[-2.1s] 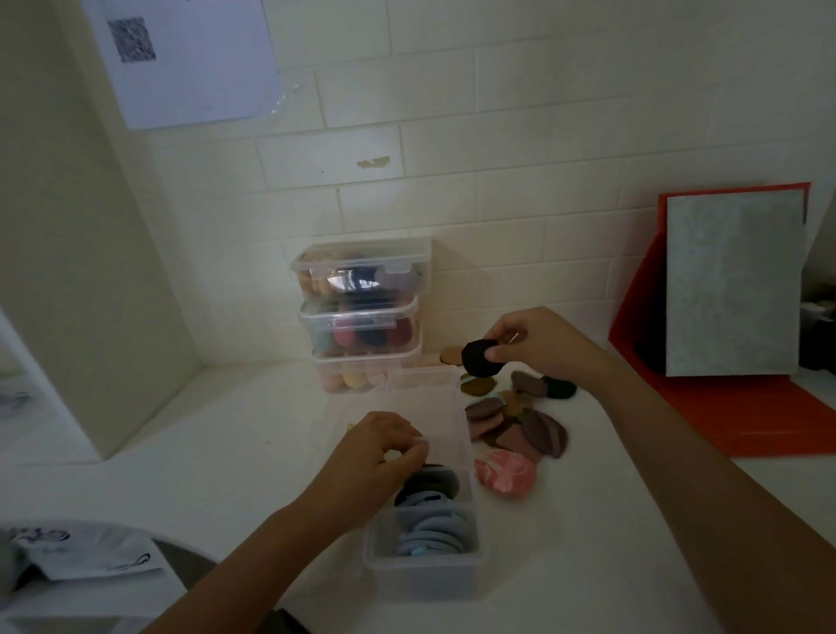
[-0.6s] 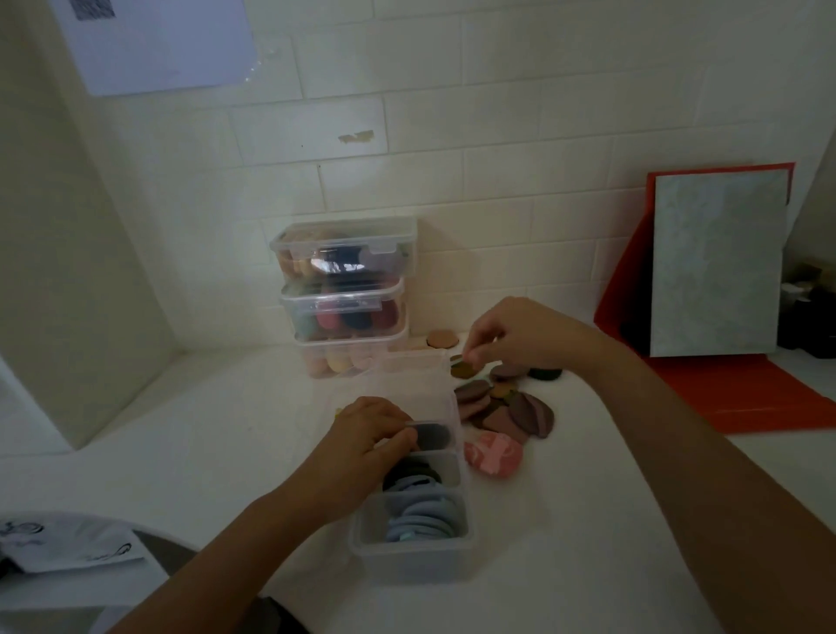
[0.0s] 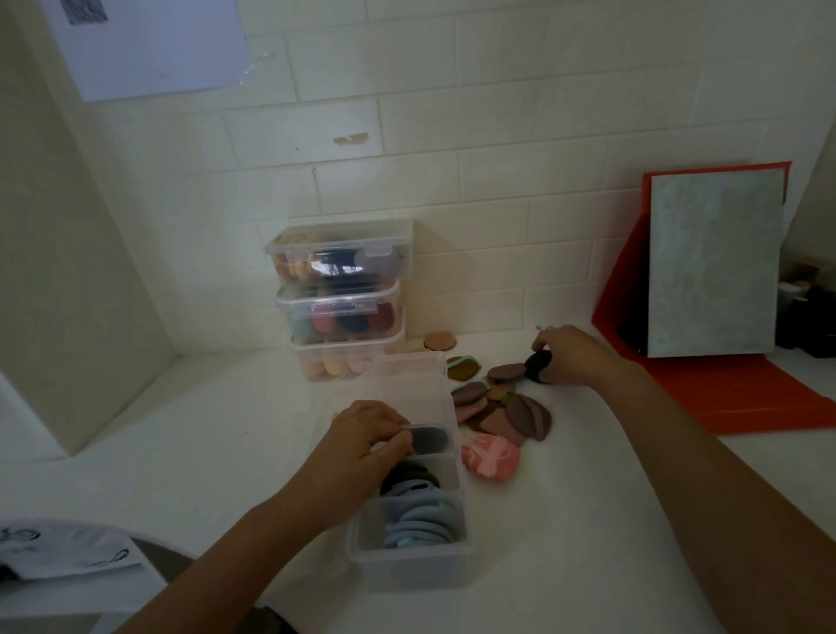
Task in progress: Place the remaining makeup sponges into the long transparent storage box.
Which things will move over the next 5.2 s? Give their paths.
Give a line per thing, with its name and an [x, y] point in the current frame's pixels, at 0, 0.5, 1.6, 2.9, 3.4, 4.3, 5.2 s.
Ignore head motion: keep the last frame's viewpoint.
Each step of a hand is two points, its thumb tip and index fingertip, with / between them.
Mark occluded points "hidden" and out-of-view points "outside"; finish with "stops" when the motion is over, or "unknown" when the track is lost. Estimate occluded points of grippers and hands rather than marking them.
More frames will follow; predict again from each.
dark green makeup puff: [537, 366] [432, 405] [410, 448] [427, 437] [427, 437] hidden hidden
large mauve-brown makeup puff: [528, 416] [528, 416] [528, 416] [528, 416] [567, 424] [422, 431] [410, 439]
left hand: [410, 432]/[422, 447] [398, 419]/[410, 448] [387, 427]/[416, 434] [392, 430]/[411, 443] [391, 431]/[410, 444] [394, 431]/[415, 433] [396, 436]/[417, 424]
right hand: [541, 369]/[534, 345] [431, 392]/[413, 376] [418, 436]/[407, 436] [516, 413]/[525, 399] [538, 423]/[553, 415] [429, 412]/[435, 411] [420, 429]/[434, 425]

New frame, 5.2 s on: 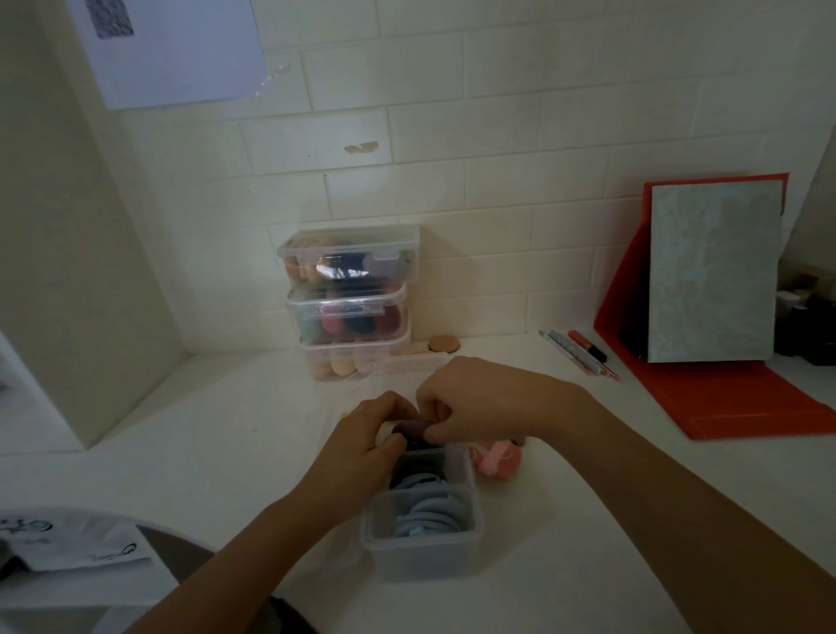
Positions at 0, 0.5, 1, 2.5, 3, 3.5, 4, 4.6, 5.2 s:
olive-brown round makeup puff: [501, 395] [501, 395] [501, 395] [517, 372] [432, 419] [427, 426] [425, 444] [429, 444] [437, 446]
brown makeup puff with pink strap: hidden hidden [510, 378] [489, 379] hidden hidden hidden hidden [489, 381]
left hand: [401, 433]/[422, 422] [401, 434]/[420, 435] [398, 431]/[416, 439] [398, 426]/[419, 435] [402, 430]/[422, 431] [402, 431]/[418, 446] [404, 434]/[422, 450] [414, 434]/[416, 447] [405, 432]/[418, 440]
right hand: [424, 426]/[438, 424] [442, 428]/[429, 445] [506, 369]/[505, 372] [513, 368]/[503, 350] [434, 405]/[429, 394] [416, 417]/[421, 406] [422, 422]/[431, 440] [423, 423]/[442, 437] [489, 402]/[465, 372]

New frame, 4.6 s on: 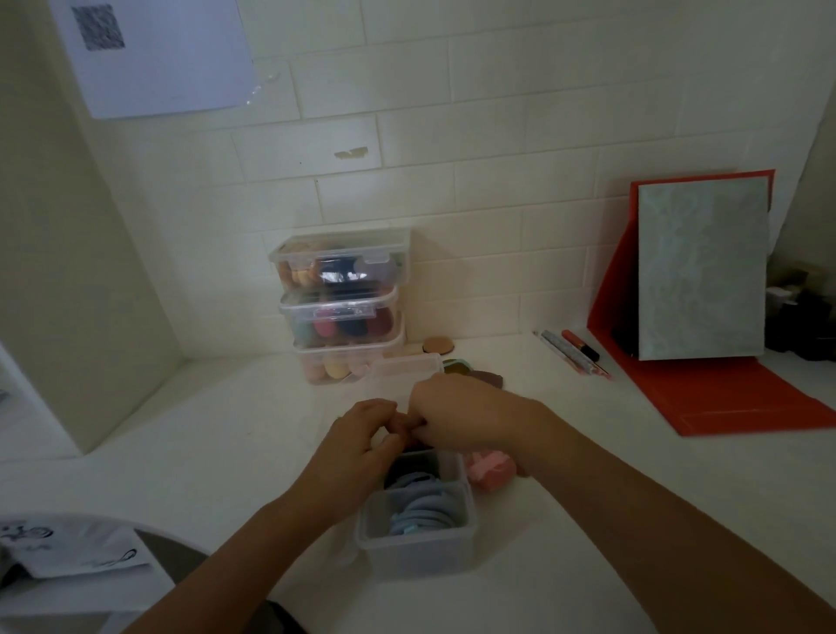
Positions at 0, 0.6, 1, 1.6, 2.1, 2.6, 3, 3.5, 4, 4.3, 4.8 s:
long transparent storage box: [414, 472] [414, 472] [414, 472] [411, 473] [416, 487] [419, 489] [419, 489] [419, 489] [418, 491] [364, 471] [367, 467]
brown makeup puff with pink strap: hidden [481, 381] [491, 382] [416, 375] [405, 392] [406, 382] [407, 392] [416, 433] [422, 441] [371, 426] hidden
left hand: [402, 434]/[406, 447] [393, 432]/[407, 440] [394, 431]/[408, 442] [390, 439]/[402, 446] [401, 434]/[407, 449] [404, 443]/[411, 452] [404, 447]/[412, 455] [406, 440]/[412, 452] [414, 439]/[419, 448] [362, 419]/[358, 438] [367, 420]/[390, 420]
right hand: [413, 423]/[431, 437] [482, 402]/[458, 372] [484, 378]/[487, 388] [423, 358]/[415, 350] [406, 369]/[390, 367] [408, 370]/[396, 354] [404, 376]/[394, 368] [411, 418]/[406, 416] [421, 401]/[418, 415] [483, 336]/[479, 346] [432, 351]/[419, 347]

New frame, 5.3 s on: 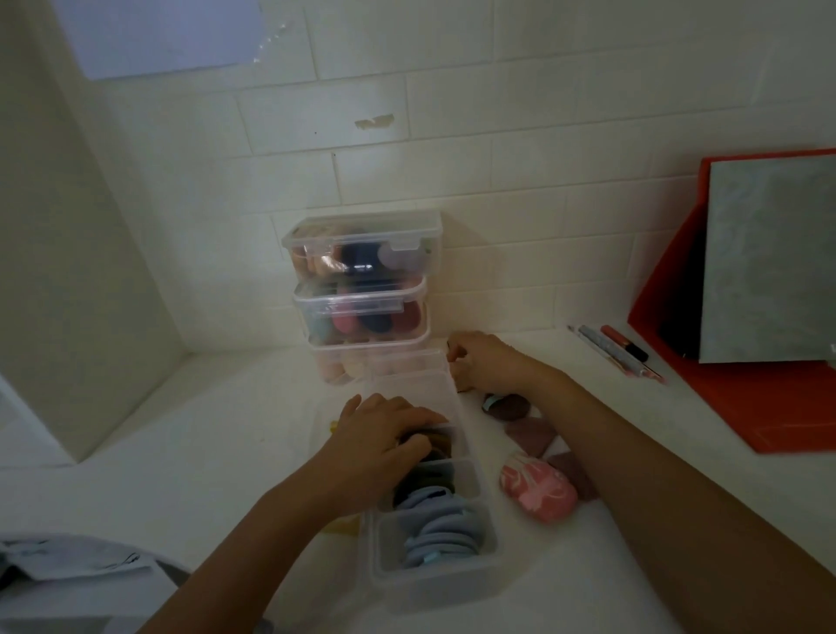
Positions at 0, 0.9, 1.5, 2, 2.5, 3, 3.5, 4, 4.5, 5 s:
long transparent storage box: [425, 480] [432, 485] [432, 485] [436, 485] [442, 486] stops
tan round makeup puff: [460, 373] [433, 405] [438, 426] [447, 425] [452, 426] stops
tan round makeup puff with dark edge: [464, 341] [464, 341] [464, 341] [463, 342] [467, 348] [467, 338] [450, 399] [453, 411] [456, 425] [458, 424]
left hand: [427, 432]/[454, 424] [434, 434]/[456, 416] [434, 435]/[457, 419] [438, 430]/[452, 428] [448, 431]/[461, 432] [448, 436]/[469, 418] [426, 439]/[435, 435] [423, 427]/[441, 433] [424, 429]/[453, 419] [429, 433]/[457, 408]
right hand: [451, 372]/[448, 362] [423, 397]/[441, 400] [460, 357]/[464, 359] [469, 358]/[456, 345] [457, 367]/[451, 379] [470, 335]/[457, 318] [437, 390]/[442, 390] [444, 404]/[447, 406] [462, 371]/[468, 377] [485, 410]/[501, 388]

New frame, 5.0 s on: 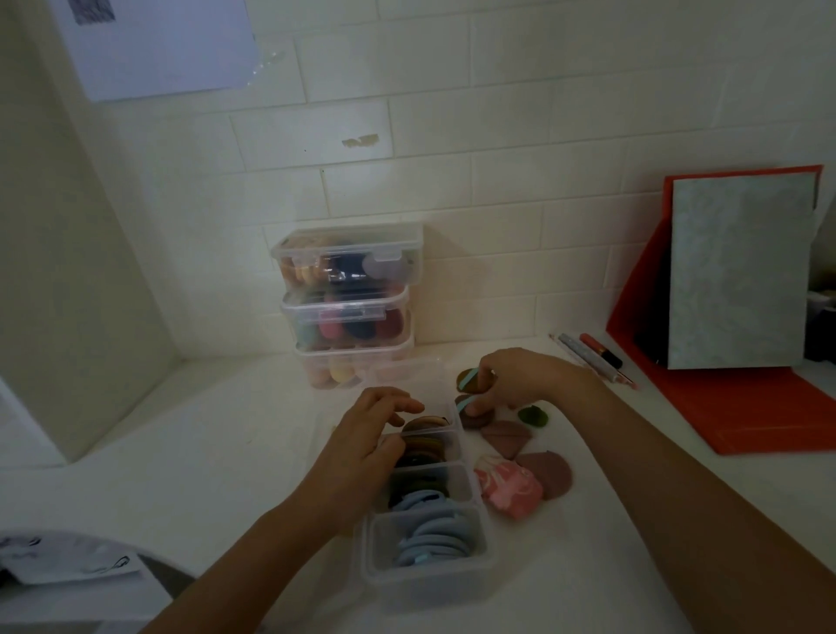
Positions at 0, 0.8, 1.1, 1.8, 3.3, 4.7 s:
brown makeup puff with blue strap: [474, 412] [464, 336] [414, 367] [427, 414] [435, 419] [435, 419]
orange-tan round makeup puff: hidden [478, 402] [478, 402] [478, 402] [418, 397] hidden
olive makeup puff with blue strap: [474, 380] [474, 380] [474, 380] hidden hidden [467, 340]
left hand: [402, 433]/[430, 409] [405, 434]/[423, 391] [409, 430]/[419, 391] [407, 404]/[422, 401] [415, 412]/[426, 403] [421, 413]/[441, 401]
right hand: [463, 413]/[480, 392] [462, 326]/[455, 326] [423, 360]/[416, 352] [442, 366]/[431, 376] [423, 387]/[421, 386] [480, 322]/[477, 337]

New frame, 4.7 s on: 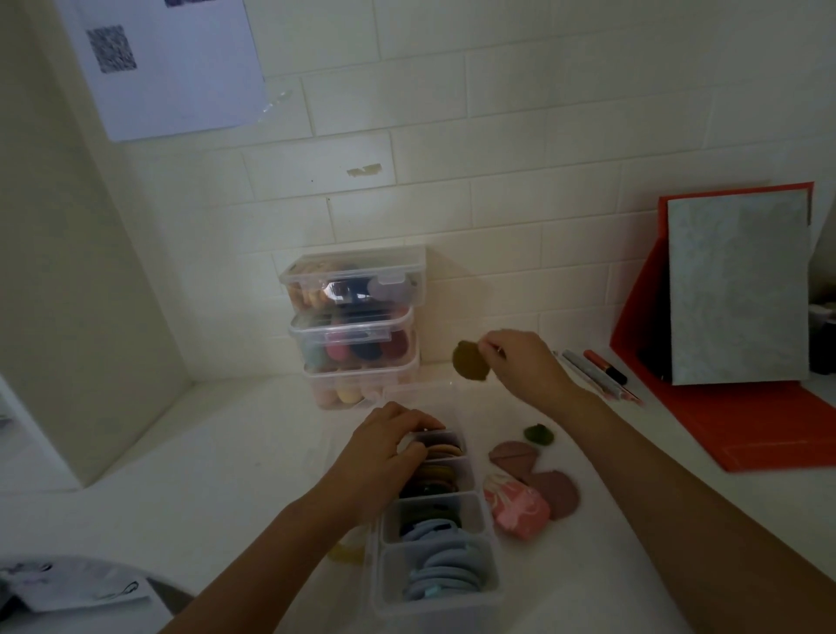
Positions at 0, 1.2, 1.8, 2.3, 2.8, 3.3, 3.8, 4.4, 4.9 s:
long transparent storage box: [432, 510] [432, 510] [432, 510] [432, 510] [432, 510] [432, 510] [451, 620] [448, 626] [452, 614]
olive makeup puff with blue strap: [470, 359] [441, 428] hidden hidden hidden hidden hidden hidden hidden
pink marbled makeup puff with strap: [521, 509] [521, 509] [512, 480] [465, 384] [437, 411] [442, 433] [443, 491] [452, 508] hidden
pink marbled makeup puff: hidden hidden hidden [511, 484] [511, 484] [511, 484] [511, 484] [511, 484] [508, 458]
left hand: [426, 433]/[446, 421] [426, 436]/[447, 430] [430, 439]/[449, 434] [432, 439]/[454, 434] [422, 438]/[454, 431] [426, 449]/[456, 438] [431, 514]/[458, 497] [436, 520]/[457, 482] [443, 515]/[456, 500]
right hand: [483, 342]/[480, 356] [432, 413]/[442, 410] [521, 484]/[507, 460] [472, 376]/[463, 371] [440, 400]/[437, 403] [443, 414]/[448, 412] [445, 483]/[465, 480] [499, 430]/[502, 442] [510, 461]/[508, 447]

